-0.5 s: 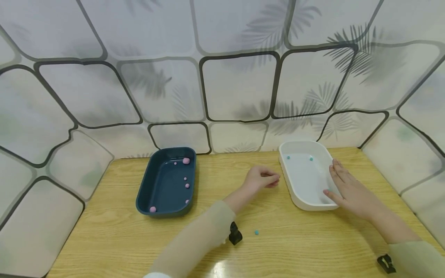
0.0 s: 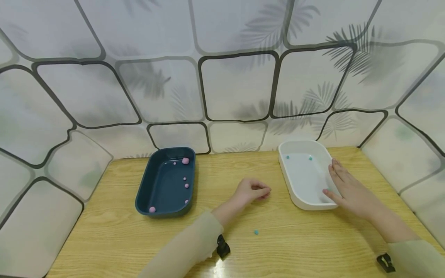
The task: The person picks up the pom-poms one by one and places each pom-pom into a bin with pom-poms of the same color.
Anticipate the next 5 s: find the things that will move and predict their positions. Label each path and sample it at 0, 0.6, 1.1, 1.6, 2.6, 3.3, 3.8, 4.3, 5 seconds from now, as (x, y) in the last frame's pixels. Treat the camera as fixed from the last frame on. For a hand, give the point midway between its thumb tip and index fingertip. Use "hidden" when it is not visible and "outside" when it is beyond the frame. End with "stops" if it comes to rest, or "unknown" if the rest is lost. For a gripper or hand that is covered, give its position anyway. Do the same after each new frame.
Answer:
small teal pom-pom: (256, 232) (256, 232) (256, 232) (256, 232) (257, 232) (258, 231) (259, 224) (268, 211) (289, 191)
left hand: (270, 190) (262, 204) (259, 217) (259, 228) (259, 232) (259, 232) (261, 225) (268, 211) (289, 191)

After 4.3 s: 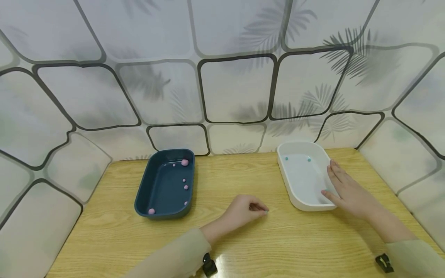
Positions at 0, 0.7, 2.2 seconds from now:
small teal pom-pom: (267, 212) (288, 192) hidden
left hand: (267, 212) (288, 192) unknown

